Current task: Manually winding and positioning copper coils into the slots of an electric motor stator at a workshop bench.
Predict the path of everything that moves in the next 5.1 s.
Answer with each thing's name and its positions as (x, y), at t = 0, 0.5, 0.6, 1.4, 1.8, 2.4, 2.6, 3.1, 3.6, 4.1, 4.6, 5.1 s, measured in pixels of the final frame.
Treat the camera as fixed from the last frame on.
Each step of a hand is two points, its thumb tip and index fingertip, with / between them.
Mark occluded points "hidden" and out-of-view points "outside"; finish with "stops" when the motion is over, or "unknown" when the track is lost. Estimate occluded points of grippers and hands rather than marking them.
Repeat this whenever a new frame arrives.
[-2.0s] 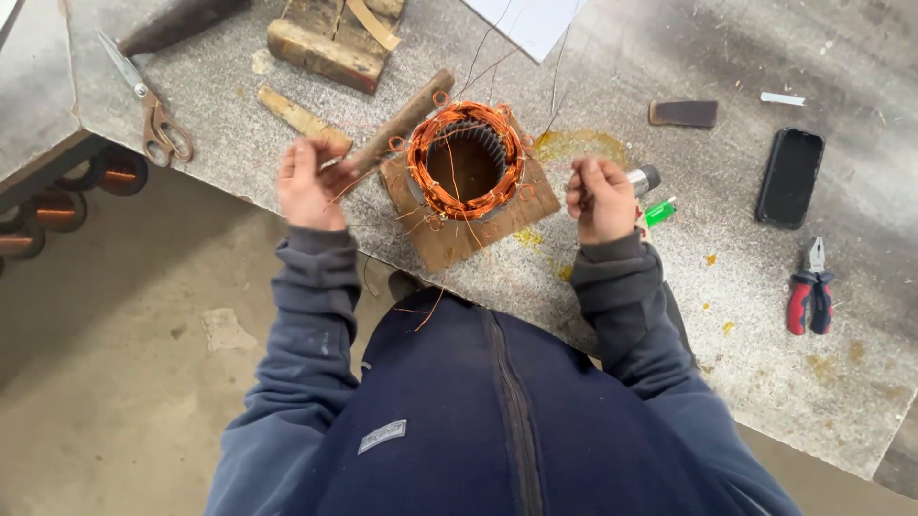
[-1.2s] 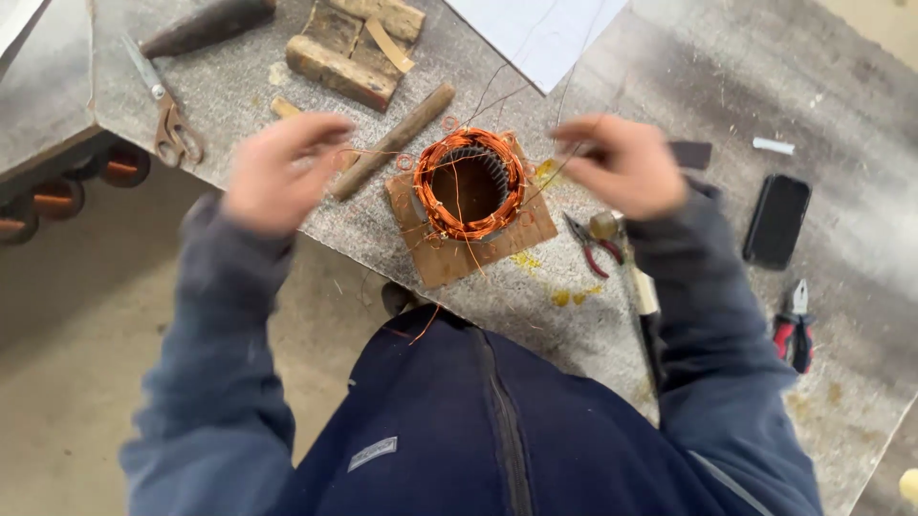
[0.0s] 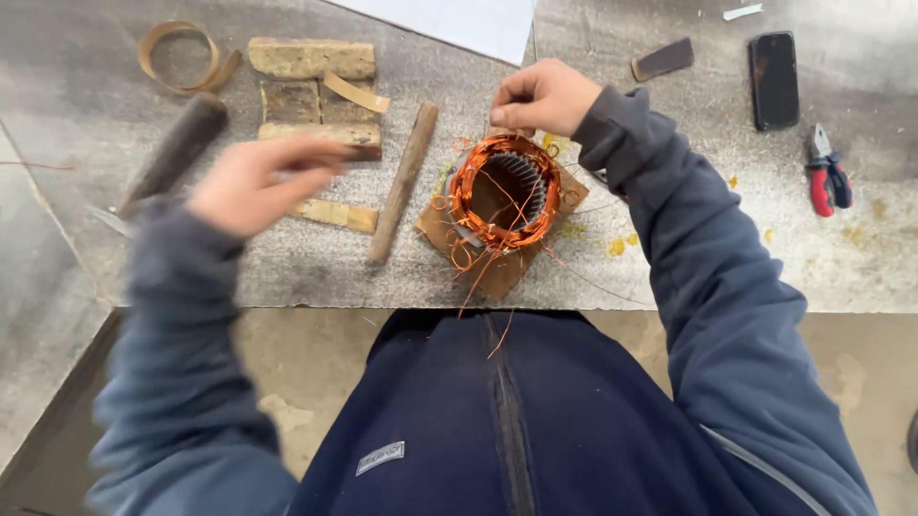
thin copper lead wire: (488, 129) (470, 124) (454, 134) (580, 138) (552, 176) (630, 176) (667, 218) (708, 297) (703, 251) (711, 235) (677, 223) (644, 169)
left hand: (333, 182)/(352, 156) (439, 130)/(444, 123) (409, 118)/(414, 107) (353, 186)/(358, 163) (504, 194)/(504, 179) (239, 45)/(271, 18) (231, 291)/(290, 263) (660, 323)/(692, 265) (663, 265)/(687, 249) (656, 267)/(687, 249) (632, 247)/(660, 230) (617, 236)/(644, 216)
right hand: (496, 112)/(494, 110) (497, 102)/(491, 98) (476, 133)/(463, 113) (615, 129)/(601, 131) (570, 194)/(569, 182) (725, 156)/(719, 164) (766, 223)/(767, 220) (749, 316)/(731, 312) (817, 277)/(787, 286) (763, 175)/(780, 180) (700, 224)/(712, 220) (669, 198)/(666, 189)

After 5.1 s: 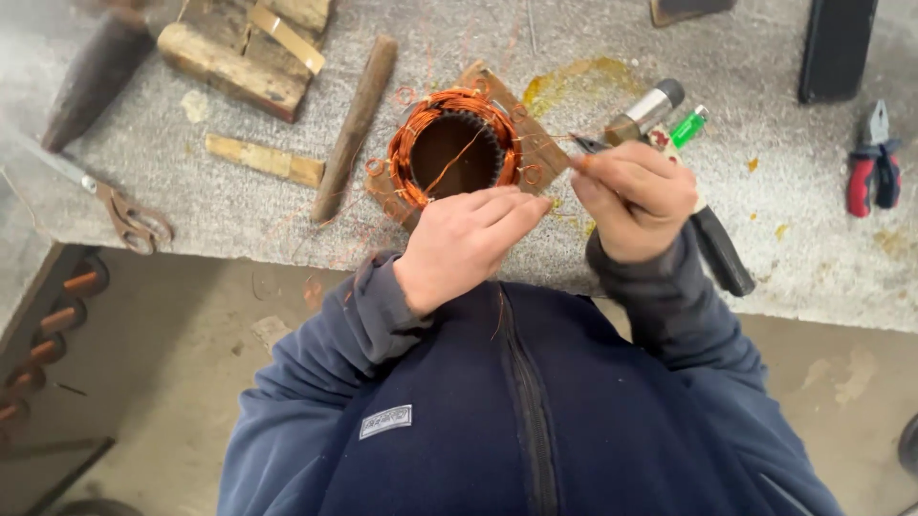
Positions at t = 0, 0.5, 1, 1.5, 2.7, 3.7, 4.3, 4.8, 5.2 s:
thin copper lead wire: (559, 152) (540, 163) (517, 179) (508, 199) (501, 200) (437, 208) (422, 244) (489, 363) (505, 367)
left hand: (520, 228)/(548, 209) (510, 220)/(523, 196) (507, 205)/(513, 148) (498, 208)/(504, 186) (497, 208)/(495, 202) (426, 199)/(421, 186) (381, 248)/(393, 232) (436, 324)/(491, 328) (432, 318)/(480, 325)
right hand: (586, 191)/(583, 180) (549, 181)/(552, 166) (522, 198)/(524, 179) (513, 216)/(513, 206) (509, 210)/(509, 194) (447, 220)/(452, 185) (431, 272)/(429, 258) (511, 384)/(526, 390) (544, 406)/(548, 399)

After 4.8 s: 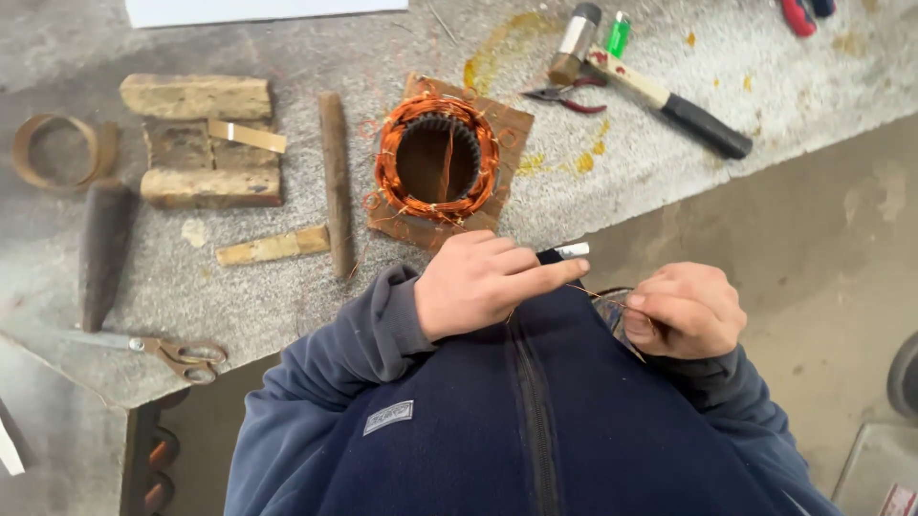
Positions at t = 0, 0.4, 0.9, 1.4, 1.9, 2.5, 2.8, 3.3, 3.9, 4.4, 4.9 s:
thin copper lead wire: (595, 294) (608, 293) (587, 230) (551, 197) (497, 199) (461, 203) (458, 231) (444, 217) (434, 213) (439, 218) (448, 223)
left hand: (526, 287)/(583, 260) (520, 284)/(572, 262) (554, 262)/(580, 241) (536, 230)/(550, 204) (491, 235)/(498, 205) (439, 239)/(454, 218) (429, 237)/(443, 210) (418, 223)/(429, 204) (423, 224)/(427, 180) (434, 230)/(432, 206) (435, 237)/(436, 213)
right hand: (624, 303)/(641, 301) (659, 312)/(658, 304) (596, 228)/(622, 230) (601, 213)/(606, 212) (518, 197)/(507, 194) (483, 208)/(477, 191) (480, 248)/(476, 247) (463, 230)/(457, 217) (467, 238)/(430, 217) (482, 229)/(440, 216) (500, 226)/(463, 233)

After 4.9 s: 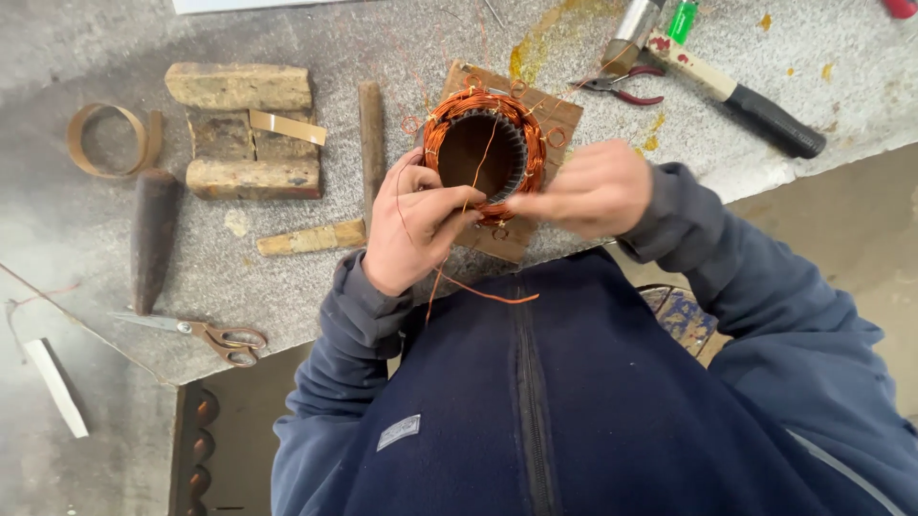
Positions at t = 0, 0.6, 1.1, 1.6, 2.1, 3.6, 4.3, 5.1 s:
thin copper lead wire: (491, 205) (571, 144) (531, 92) (672, 40) (675, 47) (509, 30) (507, 78) (505, 85)
left hand: (476, 219)/(478, 194) (488, 192)/(487, 185) (547, 220)/(509, 179) (579, 93)/(588, 74) (597, 78)/(609, 57) (503, 70)/(502, 54) (498, 85)/(496, 72) (492, 83)/(493, 75)
right hand: (545, 210)/(506, 217) (600, 151)/(590, 141) (527, 44)/(543, 38) outside outside outside (523, 75)/(520, 62) (519, 96)/(509, 88)

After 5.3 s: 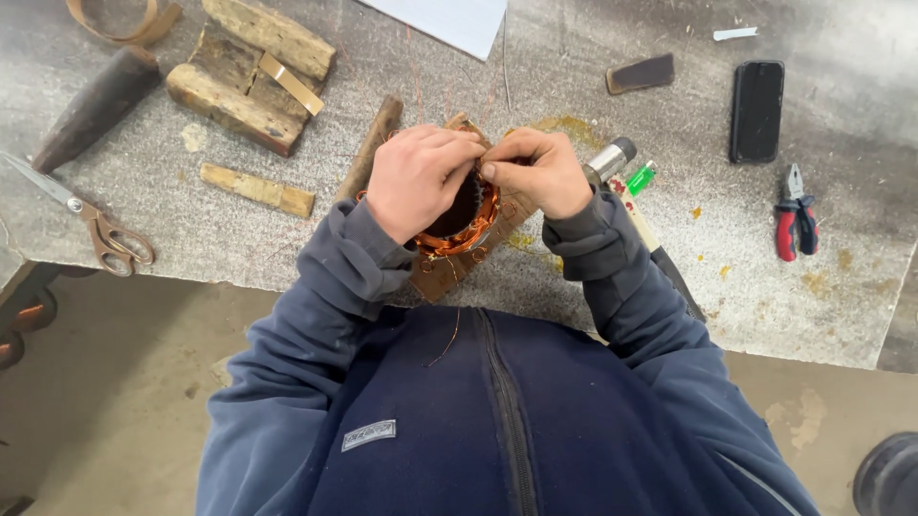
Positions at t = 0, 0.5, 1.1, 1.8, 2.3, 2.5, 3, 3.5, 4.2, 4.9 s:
thin copper lead wire: (482, 162) (479, 157) (488, 193) (454, 103) (492, 86) (503, 135) (496, 182) (487, 113) (463, 161) (402, 155)
left hand: (472, 161)/(476, 153) (470, 162)/(471, 154) (318, 200)/(307, 155) (424, 160)/(436, 119) (420, 150)/(427, 134) (441, 171)/(443, 158) (451, 185)/(467, 159) (429, 181)/(447, 163) (432, 186)/(444, 173) (393, 200)/(399, 192)
right hand: (489, 176)/(487, 168) (483, 168)/(489, 157) (499, 202)/(503, 189) (466, 55)/(489, 73) (560, 125)/(585, 74) (584, 114)/(592, 80) (550, 223)/(535, 216) (591, 85)/(569, 73) (512, 171)/(492, 173) (429, 126)/(413, 115)

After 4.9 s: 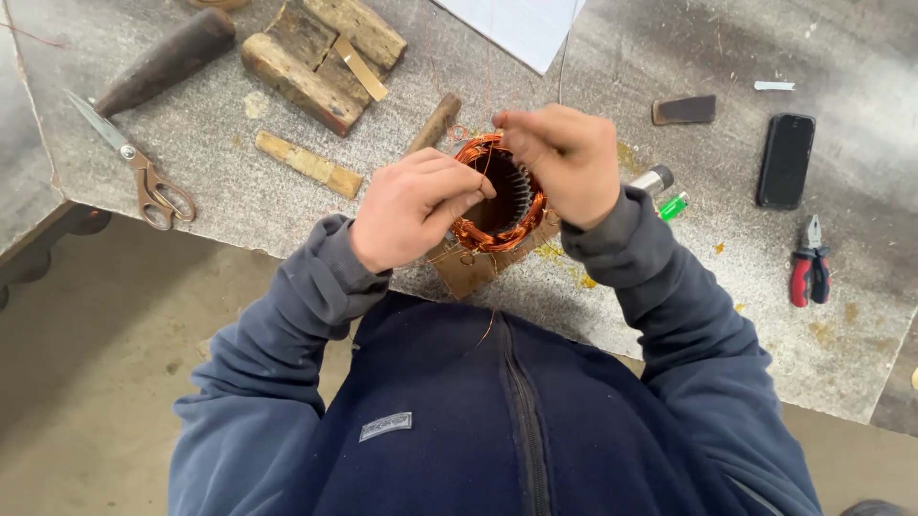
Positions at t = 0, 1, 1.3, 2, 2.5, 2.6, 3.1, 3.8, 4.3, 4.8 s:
thin copper lead wire: (489, 155) (450, 173) (441, 153) (441, 156) (442, 169) (447, 173) (468, 155) (479, 160) (471, 164) (469, 159)
left hand: (475, 195)/(482, 189) (433, 171)/(444, 159) (436, 176)/(448, 162) (424, 175)/(445, 138) (441, 190)/(451, 156) (441, 192)/(451, 160) (452, 196)/(456, 164) (477, 175)/(466, 158) (468, 176)/(465, 159) (469, 171)/(457, 154)
right hand: (518, 132)/(504, 119) (469, 186)/(467, 175) (454, 172)/(444, 146) (449, 187)/(441, 173) (475, 205)/(446, 154) (491, 182)/(447, 157) (500, 165)/(488, 150) (493, 163)/(488, 151) (491, 161)/(481, 149) (499, 171)/(482, 159)

